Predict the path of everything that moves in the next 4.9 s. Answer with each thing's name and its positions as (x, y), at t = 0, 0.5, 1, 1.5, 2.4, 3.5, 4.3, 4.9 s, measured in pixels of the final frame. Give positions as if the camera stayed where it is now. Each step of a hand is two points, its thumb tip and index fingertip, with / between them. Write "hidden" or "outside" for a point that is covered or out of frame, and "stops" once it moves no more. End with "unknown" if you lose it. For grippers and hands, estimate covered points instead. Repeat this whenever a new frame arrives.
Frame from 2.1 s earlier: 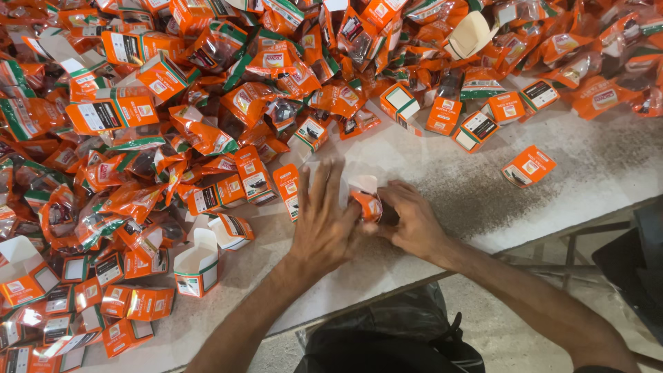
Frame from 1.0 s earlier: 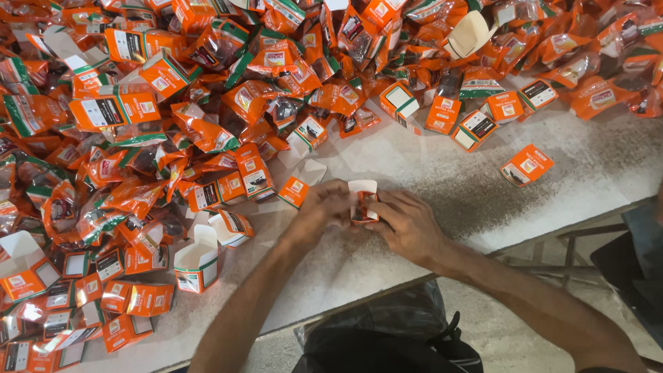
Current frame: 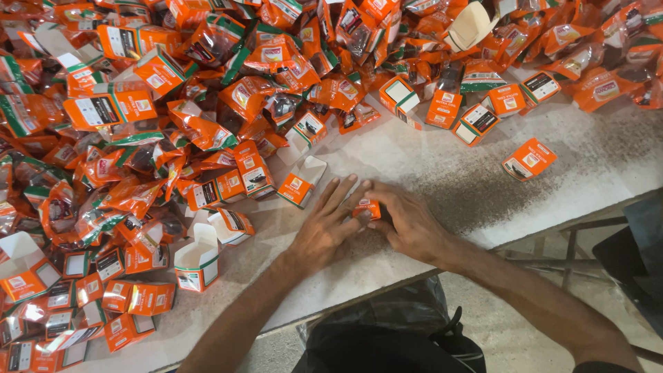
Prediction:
small orange carton: (367, 208) (481, 147) stops
small orange carton: (300, 183) (377, 187) (396, 177) (357, 193) (356, 198) (364, 200) (461, 129) (461, 129)
small orange carton: (400, 98) (400, 98) (400, 98) (400, 98) (400, 98) (400, 98) (416, 149) (366, 188)
orange plastic packet: (357, 118) (357, 118) (364, 116) (363, 205) (355, 203) hidden hidden hidden
orange plastic packet: (337, 93) (337, 93) (337, 93) (337, 93) (337, 93) (337, 93) (337, 93) (342, 167)
left hand: (355, 234)/(365, 219) (356, 223)/(356, 187) (358, 131)/(373, 115) (351, 223)/(355, 195) (335, 207)/(350, 195) (360, 225)/(363, 207) (368, 177)/(388, 135) (344, 173)/(333, 154)
right hand: (370, 226)/(371, 195) (377, 216)/(375, 180) (395, 199)/(407, 168) (374, 223)/(370, 188) (371, 222)/(363, 197) (367, 222)/(367, 178) (405, 174)/(416, 140) (373, 209)/(369, 181)

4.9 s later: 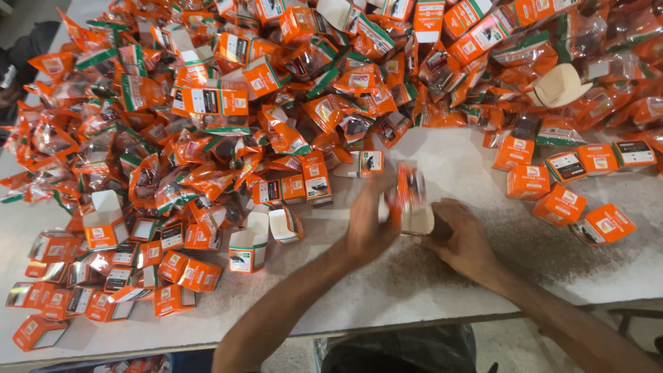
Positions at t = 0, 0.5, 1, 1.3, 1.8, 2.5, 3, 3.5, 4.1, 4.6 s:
small orange carton: (417, 219) (414, 211) (412, 218) (409, 218) (412, 220) (420, 225) (459, 212) (510, 191) stops
small orange carton: (366, 164) (366, 164) (366, 164) (366, 164) (366, 164) (366, 164) (366, 164) (432, 205) (419, 215) (418, 225)
orange plastic packet: (405, 193) (422, 224) (422, 218) (418, 214) hidden hidden hidden hidden hidden hidden
orange plastic packet: (392, 127) (392, 127) (392, 127) (392, 127) (392, 127) (392, 127) (392, 127) (392, 127) (382, 181) (409, 228)
left hand: (401, 199)/(397, 179) (405, 245)/(424, 239) (413, 224)/(413, 216) (410, 216)/(400, 213) (403, 216)/(404, 216) (411, 241)/(413, 229) (396, 224)/(405, 206) (406, 180)/(430, 162) (380, 192)/(389, 180) (398, 236)/(407, 219)
right hand: (419, 240)/(421, 212) (423, 248)/(421, 214) (413, 246)/(418, 209) (409, 242)/(427, 203) (414, 244)/(414, 221) (414, 243)/(433, 217) (454, 224)/(468, 191) (424, 218)/(438, 167) (412, 244)/(422, 211) (412, 245)/(416, 212)

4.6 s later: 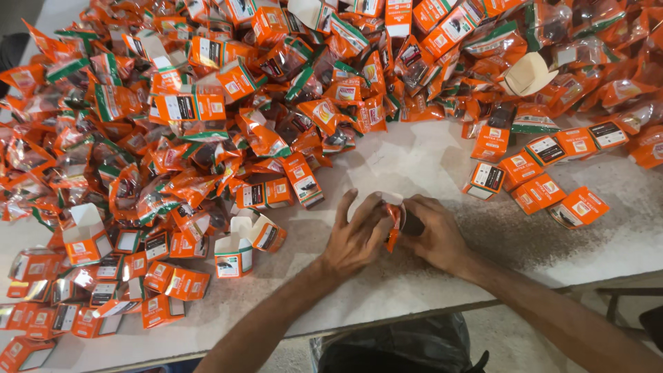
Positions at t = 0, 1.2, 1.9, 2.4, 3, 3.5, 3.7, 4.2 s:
small orange carton: (402, 219) (387, 212) (397, 217) (424, 185) (463, 138) stops
small orange carton: (235, 81) (235, 81) (235, 81) (235, 81) (386, 182) (394, 200) (393, 201) (388, 202)
orange plastic packet: (338, 140) (338, 140) (338, 140) (338, 140) (338, 140) (361, 151) (370, 177) (412, 203)
left hand: (383, 231)/(391, 214) (381, 211)/(384, 206) (389, 230)/(390, 218) (341, 205)/(344, 168) (377, 207)/(394, 191) (358, 168)/(353, 147) (358, 187)/(354, 166) (385, 223)/(388, 206)
right hand: (399, 239)/(400, 206) (396, 237)/(396, 214) (400, 235)/(408, 210) (417, 198)/(426, 166) (397, 218)/(402, 177) (401, 224)/(407, 189) (401, 225)/(407, 189) (405, 237)/(399, 197)

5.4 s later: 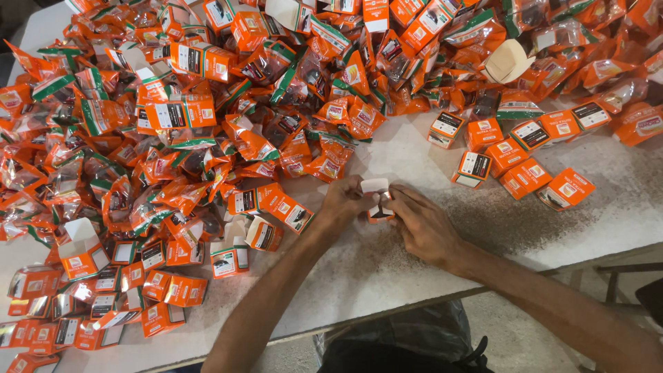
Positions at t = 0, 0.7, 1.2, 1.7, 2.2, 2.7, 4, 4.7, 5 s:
small orange carton: (377, 200) (384, 207) (445, 159) (467, 152) stops
small orange carton: (176, 115) (176, 115) (176, 115) (180, 96) (392, 196) (398, 206) (381, 202) (381, 207) (384, 208)
orange plastic packet: (328, 161) (328, 161) (328, 161) (328, 161) (326, 158) (391, 212) (380, 204) hidden hidden
left hand: (378, 198)/(372, 198) (380, 230)/(379, 218) (362, 219)/(360, 198) (190, 116)/(170, 81) (344, 165)/(329, 137) (380, 231)/(372, 223) (383, 198)/(370, 196) (376, 206)/(378, 189) (385, 220)/(380, 207)
right hand: (394, 222)/(386, 201) (391, 223)/(395, 196) (437, 173)/(449, 137) (420, 187)/(424, 160) (390, 220)/(397, 186) (397, 224)/(397, 195) (389, 226)/(394, 190) (393, 227)/(392, 205) (394, 227)/(398, 189)

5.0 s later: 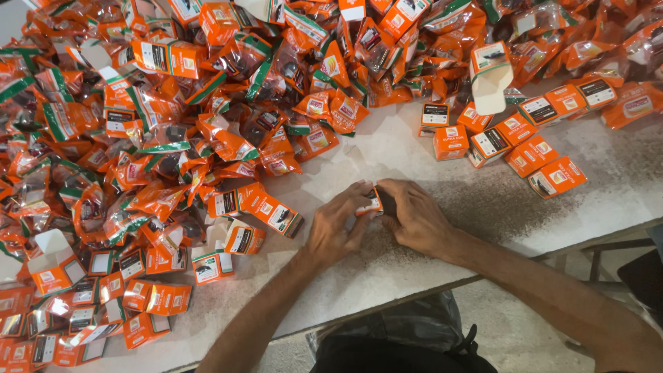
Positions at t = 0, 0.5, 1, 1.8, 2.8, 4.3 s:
small orange carton: (371, 202) (382, 196) (459, 138) stops
small orange carton: (276, 214) (276, 214) (323, 210) (372, 205) (361, 200) (390, 153)
orange plastic packet: hidden hidden hidden (316, 210) (360, 203) hidden
left hand: (372, 215)/(367, 201) (343, 236)/(357, 209) (355, 212)/(349, 184) (331, 214)/(309, 196) (364, 192)/(357, 188) (357, 190)/(353, 170)
right hand: (382, 221)/(384, 182) (390, 206)/(381, 173) (366, 219)/(346, 191) (372, 227)/(371, 195) (370, 225)/(372, 190) (386, 175)/(387, 139)

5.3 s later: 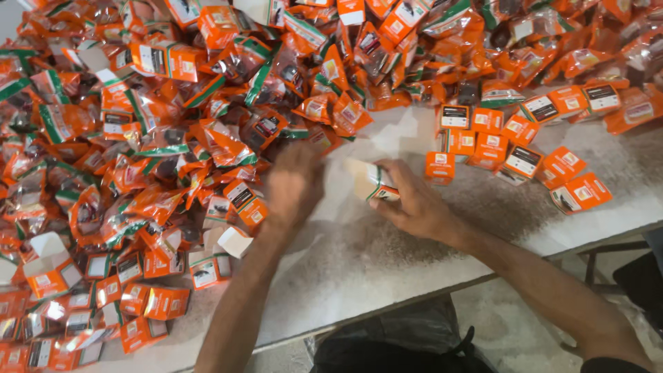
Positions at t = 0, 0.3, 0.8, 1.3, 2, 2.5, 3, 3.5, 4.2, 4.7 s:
small orange carton: (374, 181) (356, 202) (367, 209) (365, 208) (353, 206) (360, 208) (360, 213) (422, 118) stops
small orange carton: (247, 203) (247, 203) (247, 203) (247, 203) (247, 203) (247, 203) (247, 203) (267, 203) (359, 198) (360, 206)
orange plastic packet: hidden (292, 149) (353, 212) (355, 208) (351, 211) hidden hidden hidden hidden hidden
orange plastic packet: (322, 138) (322, 138) (322, 138) (322, 138) (322, 138) (322, 138) (322, 138) (322, 138) (314, 162) (352, 212)
left hand: (323, 163)/(322, 150) (311, 167)/(308, 148) (349, 219)/(345, 217) (352, 201)/(339, 187) (348, 203)/(348, 200) (352, 223)/(359, 201) (348, 236)/(360, 220) (288, 221)/(267, 202) (324, 178)/(327, 153) (354, 230)/(347, 223)
right hand: (372, 206)/(378, 165) (360, 223)/(363, 184) (364, 230)/(363, 197) (364, 229)/(362, 196) (365, 225)/(361, 196) (368, 226)/(366, 195) (369, 229)/(362, 191) (373, 202)/(386, 159) (364, 224)/(365, 181) (366, 230)/(364, 195)

